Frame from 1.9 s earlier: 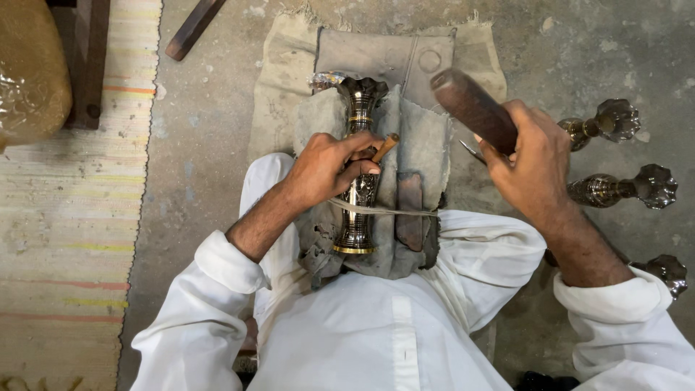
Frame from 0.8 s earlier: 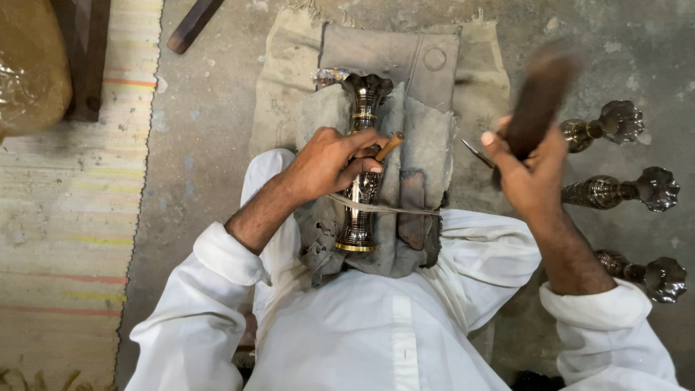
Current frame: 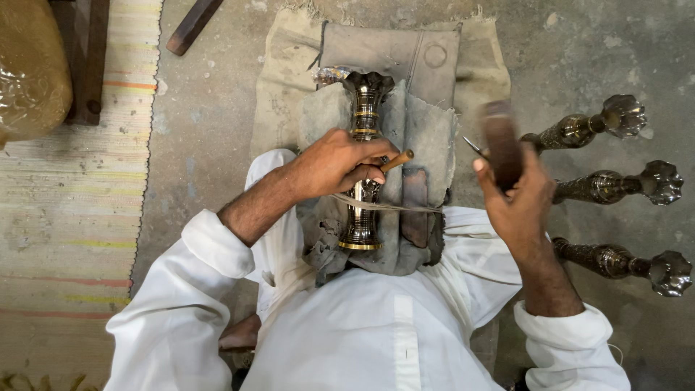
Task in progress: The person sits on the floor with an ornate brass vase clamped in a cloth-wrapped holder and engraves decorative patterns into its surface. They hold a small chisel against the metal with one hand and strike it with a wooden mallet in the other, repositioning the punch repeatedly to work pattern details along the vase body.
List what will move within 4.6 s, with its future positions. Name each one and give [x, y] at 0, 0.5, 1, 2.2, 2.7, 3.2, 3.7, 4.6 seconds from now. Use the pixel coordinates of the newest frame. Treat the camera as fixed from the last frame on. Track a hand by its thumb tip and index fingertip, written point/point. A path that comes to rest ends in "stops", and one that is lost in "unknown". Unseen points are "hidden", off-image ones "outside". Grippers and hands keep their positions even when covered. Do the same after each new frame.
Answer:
dark wooden mallet stick: [504, 152] [484, 166] [517, 147] [481, 172] [458, 206] [486, 152] [483, 149] [488, 146]
small orange-handled chisel: [392, 164] [393, 162] [395, 162] [374, 150] [380, 159] [383, 159] stops
left hand: [387, 179]/[393, 157] [387, 179]/[393, 157] [387, 178]/[394, 157] [373, 167]/[381, 139] [382, 177]/[385, 143] [384, 175]/[380, 146] stops
right hand: [476, 166]/[498, 153] [489, 177]/[498, 150] [482, 168]/[499, 150] [478, 197]/[505, 170] [441, 222]/[439, 205] [480, 158]/[490, 140] [481, 162]/[481, 136] [486, 155]/[489, 134]

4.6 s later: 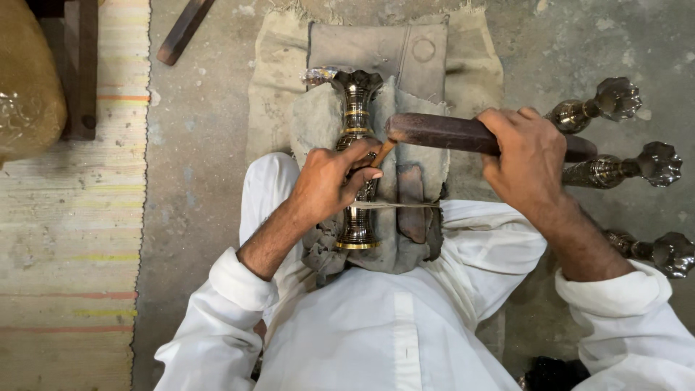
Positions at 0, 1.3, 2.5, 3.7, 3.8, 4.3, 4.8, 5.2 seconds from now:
dark wooden mallet stick: [483, 138] [457, 210] [475, 209] [470, 198] [477, 194] [498, 194] [506, 205] [445, 200]
small orange-handled chisel: [380, 155] [389, 193] [397, 172] [399, 170] [398, 170] [397, 172] [393, 174] [396, 167]
left hand: [381, 173]/[376, 147] [394, 212]/[394, 199] [385, 189]/[397, 168] [386, 187]/[396, 165] [386, 187]/[398, 164] [382, 187]/[396, 168] [380, 189]/[395, 170] [386, 184]/[396, 163]
right hand: [481, 147]/[483, 126] [434, 224]/[440, 214] [453, 220]/[475, 201] [460, 215]/[479, 192] [462, 209]/[484, 191] [459, 206]/[478, 190] [466, 216]/[481, 195] [433, 226]/[444, 210]

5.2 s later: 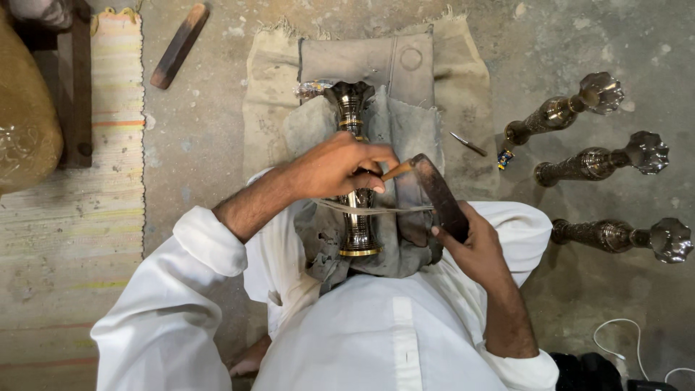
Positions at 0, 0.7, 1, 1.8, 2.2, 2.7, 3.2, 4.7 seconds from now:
dark wooden mallet stick: [443, 202] [472, 186] [469, 188] [463, 188] [467, 192] [458, 202] [450, 209] [491, 217]
small orange-handled chisel: [393, 173] [398, 172] [397, 172] [397, 172] [397, 173] [396, 184] [404, 178] [404, 190]
left hand: [384, 190]/[393, 169] [386, 190]/[395, 167] [386, 191]/[392, 170] [387, 190]/[394, 168] [386, 191]/[393, 169] [381, 199]/[399, 177] [392, 198]/[405, 174] [390, 206]/[405, 185]
right hand: [434, 229]/[443, 212] [462, 207]/[475, 184] [462, 203]/[477, 187] [460, 200]/[478, 187] [464, 202]/[480, 184] [457, 222]/[471, 204] [433, 236]/[439, 218] [454, 228]/[469, 219]

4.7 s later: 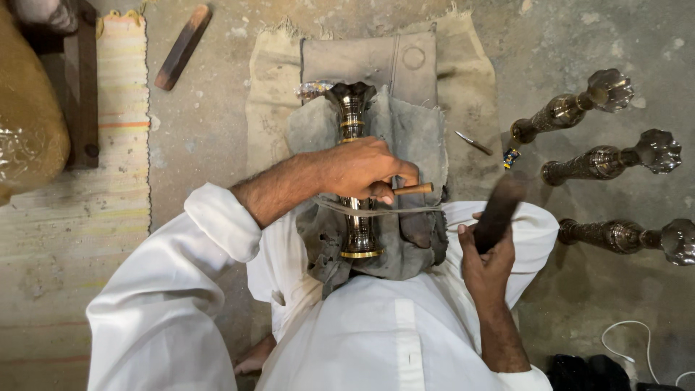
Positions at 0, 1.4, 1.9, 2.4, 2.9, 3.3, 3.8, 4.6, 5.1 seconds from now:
dark wooden mallet stick: [496, 217] [462, 215] [449, 210] [442, 209] [447, 215] [441, 211] [442, 201] [486, 170] [473, 175]
small orange-handled chisel: [407, 190] [398, 168] [336, 170] [413, 232] [385, 223] [319, 184] [363, 176] [399, 178] [399, 178]
left hand: [392, 207]/[408, 185] [389, 187]/[400, 165] [345, 186]/[339, 168] [407, 248]/[406, 226] [401, 235]/[396, 223] [329, 198]/[323, 182] [365, 195]/[364, 163] [395, 197]/[398, 171] [394, 197]/[398, 173]
right hand: [458, 228]/[474, 220] [464, 237]/[474, 222] [433, 236]/[440, 225] [428, 235]/[433, 223] [429, 233]/[435, 221] [426, 232]/[430, 218] [426, 224]/[429, 210] [478, 191]/[487, 166] [477, 189]/[489, 171]

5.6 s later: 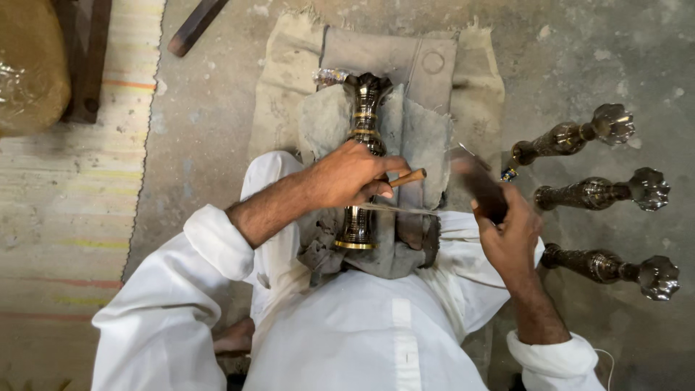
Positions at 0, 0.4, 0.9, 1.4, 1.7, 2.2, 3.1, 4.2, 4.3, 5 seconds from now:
dark wooden mallet stick: [481, 189] [470, 196] [497, 207] [465, 214] [490, 223] [456, 207] [448, 195] [484, 177] [493, 174] [517, 174]
small orange-handled chisel: [403, 179] [404, 181] [405, 185] [404, 188] [405, 190] [395, 179] [384, 168] [394, 170] stops
left hand: [395, 197]/[407, 172] [393, 198]/[406, 173] [394, 201]/[410, 178] [393, 202]/[411, 183] [394, 202]/[415, 184] [390, 198]/[398, 174] [384, 186]/[391, 158] [388, 187]/[391, 165] [388, 188]/[392, 165] [392, 191]/[400, 167]
right hand: [477, 205]/[491, 188] [473, 209]/[487, 198] [469, 218]/[485, 204] [462, 224]/[478, 212] [465, 227]/[481, 215] [451, 227]/[466, 214] [445, 221]/[458, 209] [485, 185]/[495, 169] [483, 181]/[496, 167] [492, 187]/[502, 169]

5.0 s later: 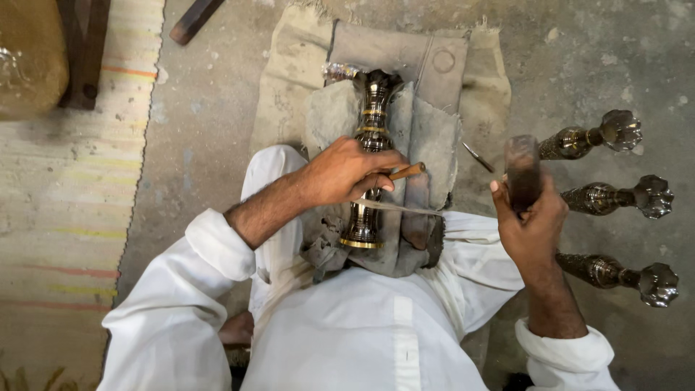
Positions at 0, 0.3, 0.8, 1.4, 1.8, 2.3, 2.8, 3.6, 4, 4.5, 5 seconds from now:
dark wooden mallet stick: [522, 178] [478, 194] [379, 246] [381, 227] [472, 200] [465, 175] [493, 168] [489, 185] [490, 189] [488, 193] [519, 200]
small orange-handled chisel: [402, 173] [354, 142] [320, 163] [345, 161] [389, 173] [395, 177] [397, 175] [396, 178] [397, 180] [399, 184] [401, 186]
left hand: [397, 190]/[406, 167] [361, 162]/[362, 131] [330, 178]/[325, 159] [355, 180]/[352, 154] [383, 190]/[394, 161] [392, 192]/[397, 171] [391, 190]/[396, 171] [390, 193]/[398, 172] [390, 191]/[400, 172] [389, 196]/[401, 178] [388, 194]/[405, 177]
right hand: [496, 190]/[508, 172] [455, 217]/[463, 202] [381, 253]/[388, 239] [381, 250]/[391, 238] [449, 218]/[454, 208] [456, 193]/[474, 180] [489, 191]/[494, 165] [495, 194]/[507, 173] [495, 198]/[505, 180] [496, 203]/[507, 183] [502, 206]/[519, 193]

